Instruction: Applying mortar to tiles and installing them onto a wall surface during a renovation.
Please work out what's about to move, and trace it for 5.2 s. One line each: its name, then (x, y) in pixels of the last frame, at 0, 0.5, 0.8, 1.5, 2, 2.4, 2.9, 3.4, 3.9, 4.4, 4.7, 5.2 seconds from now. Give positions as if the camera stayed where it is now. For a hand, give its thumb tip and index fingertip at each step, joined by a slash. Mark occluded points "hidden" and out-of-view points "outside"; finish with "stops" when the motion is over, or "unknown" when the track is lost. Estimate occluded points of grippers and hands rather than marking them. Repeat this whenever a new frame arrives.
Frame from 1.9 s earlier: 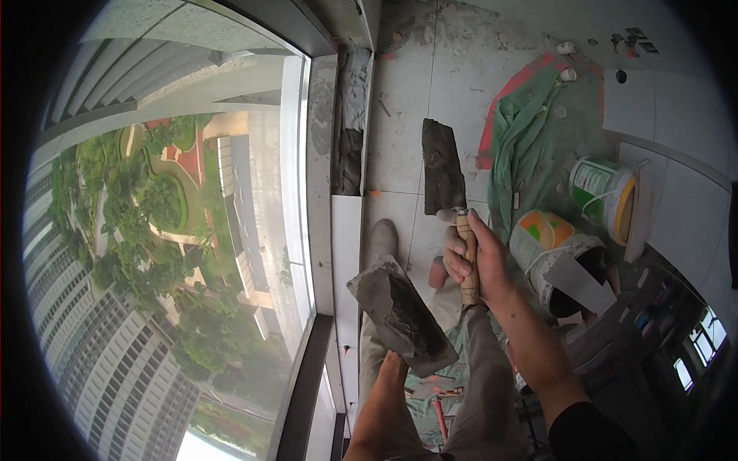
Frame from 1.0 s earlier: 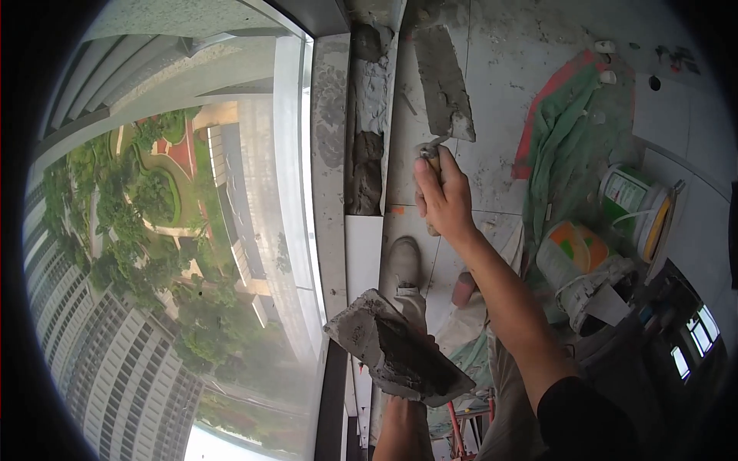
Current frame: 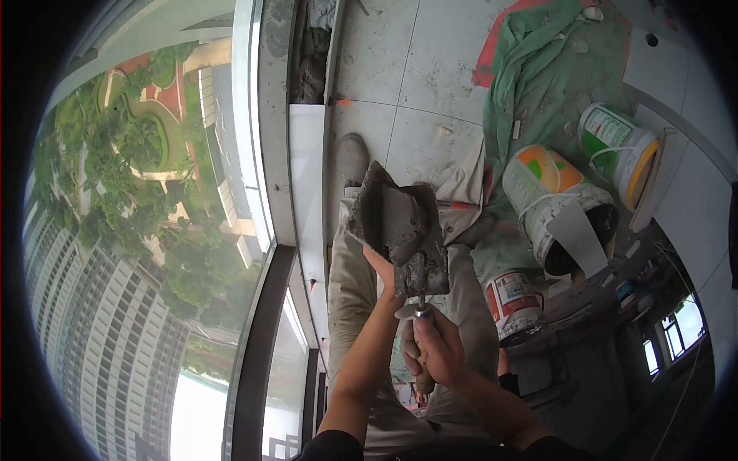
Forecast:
wooden-handled mortar trowel: (422, 256) outside outside (444, 236) (428, 250) (409, 105) (322, 19) (447, 160) (454, 258) (427, 217) (425, 8) outside
flat rectangular plastering trowel: (386, 217) (373, 230) (368, 239) (364, 226) (372, 217) (385, 229) (363, 231) (365, 227) (383, 227) (387, 222) (364, 229) (365, 233)
left hand: (389, 230)/(385, 221) (393, 226)/(402, 218) (380, 235)/(391, 226) (385, 234)/(388, 216) (380, 228)/(365, 217) (394, 221)/(397, 208) (363, 227)/(380, 215) (363, 228)/(367, 217) (397, 228)/(386, 219) (390, 223)/(378, 209) (375, 218)/(378, 206) (361, 232)/(368, 221)
right hand: (423, 320)/(401, 317) (353, 136)/(349, 117) (286, 16)/(299, 18) (458, 307)/(443, 304) (448, 294)/(426, 304) (425, 208)/(383, 201) (293, 55)/(308, 59) (467, 220)/(461, 233) (468, 303)/(453, 310) (462, 251)/(433, 260) (344, 121)/(357, 101) (301, 2)/(313, 9)

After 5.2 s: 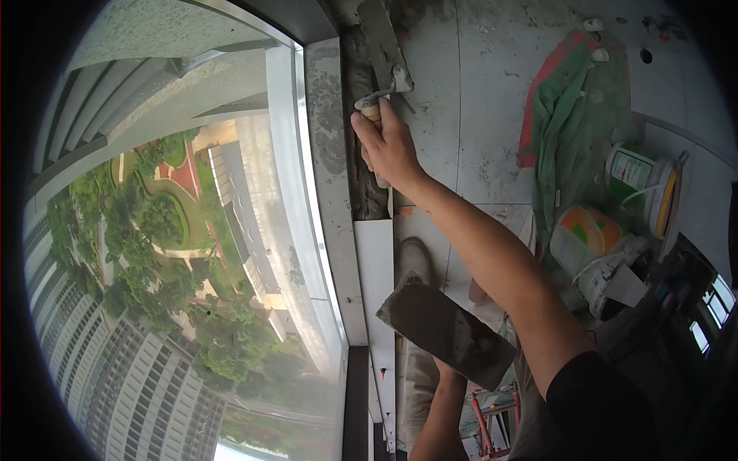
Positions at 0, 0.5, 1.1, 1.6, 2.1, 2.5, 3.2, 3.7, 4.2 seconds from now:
wooden-handled mortar trowel: (385, 60) (523, 220) (581, 351) (621, 398) (578, 373) (554, 366) (559, 378) (568, 380) (559, 382)
flat rectangular plastering trowel: (446, 332) (461, 329) (519, 322) (584, 356) (540, 368) (543, 365) (588, 347) (656, 262) (648, 254)
left hand: (444, 333)/(446, 320) (454, 334)/(467, 321) (541, 327)/(534, 309) (592, 364)/(588, 346) (557, 363)/(553, 350) (559, 360)/(555, 345) (592, 357)/(595, 345) (654, 274)/(661, 259) (651, 261)/(655, 244)
right hand: (362, 117)/(373, 122) (523, 276)/(525, 279) (583, 379)/(572, 389) (613, 404)/(617, 414) (572, 377)/(568, 382) (542, 369)/(540, 373) (553, 392)/(546, 398) (564, 386)/(557, 387) (552, 399)/(543, 408)

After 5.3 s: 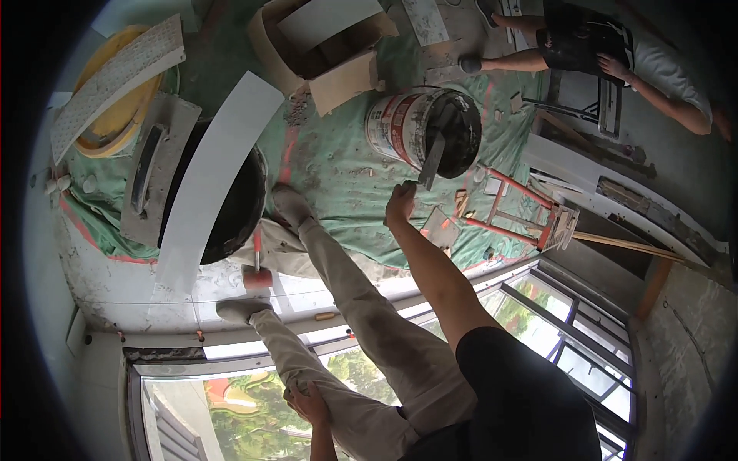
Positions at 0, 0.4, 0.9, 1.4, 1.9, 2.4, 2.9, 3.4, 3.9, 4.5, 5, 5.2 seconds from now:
wooden-handled mortar trowel: (430, 165) (434, 203) (482, 174) (457, 178) (434, 212) (405, 243) (465, 308) (412, 280) (419, 201) (207, 291) (192, 460) (175, 443)
left hand: (312, 382)/(293, 381) (305, 377)/(289, 377) (309, 379)/(293, 376) (300, 384)/(286, 382) (298, 380)/(283, 378) (294, 382)/(285, 378) outside unknown
right hand: (405, 185)/(413, 186) (420, 234)/(423, 235) (451, 191)/(449, 198) (420, 186)/(421, 191) (408, 230)/(416, 232) (401, 286)/(414, 288) (438, 359)/(444, 347) (389, 308)/(395, 299) (416, 217)/(420, 214) (250, 289)/(276, 276) outside (181, 449)/(193, 446)

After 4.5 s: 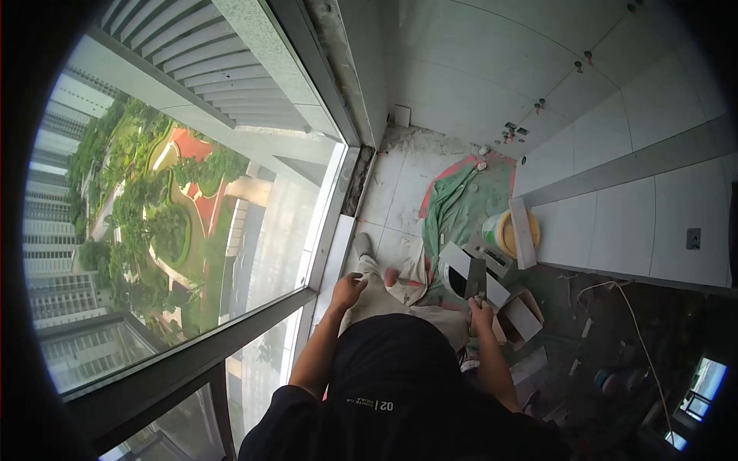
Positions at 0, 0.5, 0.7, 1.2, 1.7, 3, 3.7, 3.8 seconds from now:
wooden-handled mortar trowel: (476, 282) (402, 213) (391, 196) (373, 183) (368, 182) (371, 189) (366, 204) (365, 206)
left hand: (367, 280)/(359, 275) (325, 262)/(323, 264) (329, 269)/(326, 269) (365, 246)/(361, 244) (397, 245)/(395, 244) (395, 230)/(398, 234) stops
right hand: (476, 297)/(476, 305) (414, 227)/(411, 236) (401, 206)/(398, 216) (377, 191)/(374, 201) (372, 186)/(368, 196) (378, 191)/(383, 200) (374, 203)/(381, 214) (374, 206)/(379, 218)

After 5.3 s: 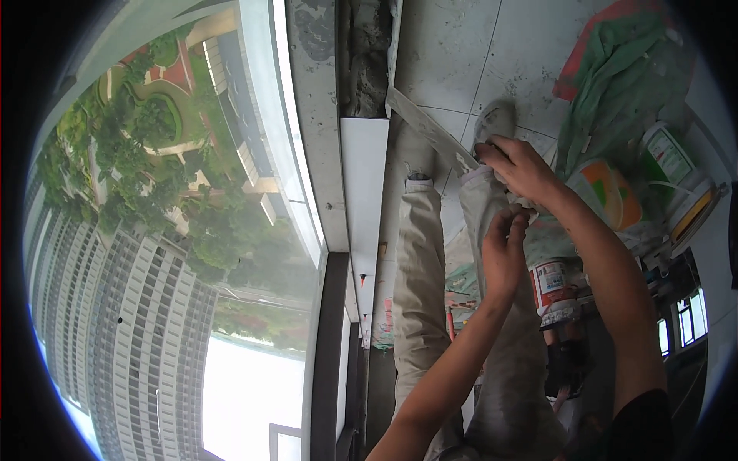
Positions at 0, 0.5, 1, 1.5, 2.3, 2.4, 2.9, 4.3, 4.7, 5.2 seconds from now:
wooden-handled mortar trowel: (441, 138) (464, 93) (410, 126) (396, 137) (401, 124) (401, 126) (467, 68) (493, 94) (565, 177) (564, 161)
left hand: (519, 218)/(521, 211) (514, 216)/(517, 212) (514, 222)/(512, 215) (510, 231)/(506, 221) (513, 229)/(511, 218) (514, 228)/(512, 216) (514, 223)/(510, 211) (510, 224)/(512, 209) (471, 292)/(470, 275) (460, 315)/(451, 302)
right hand: (479, 148)/(492, 158) (490, 141)/(499, 156) (449, 184)/(450, 160) (424, 189)/(425, 167) (440, 176)/(443, 161) (446, 172)/(446, 155) (463, 179)/(479, 146) (496, 176)/(505, 161) (549, 273)/(554, 267) (551, 225)/(546, 230)

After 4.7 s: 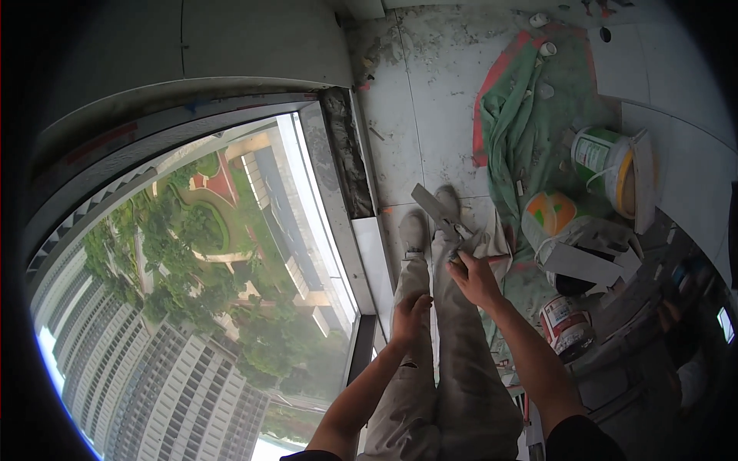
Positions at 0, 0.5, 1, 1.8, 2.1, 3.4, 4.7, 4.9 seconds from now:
wooden-handled mortar trowel: (438, 213) (451, 206) (341, 143) (355, 127) (348, 116) (340, 113) (368, 202) (375, 198)
left hand: (424, 295)/(427, 289) (429, 319)/(425, 313) (432, 343)/(422, 335) stops
right hand: (448, 264)/(459, 264) (451, 242)/(460, 248) (335, 180)/(343, 172) (359, 170)/(369, 169) (352, 157)/(361, 151) (349, 133)/(362, 134) (359, 243)/(368, 233) (366, 242)/(374, 237)

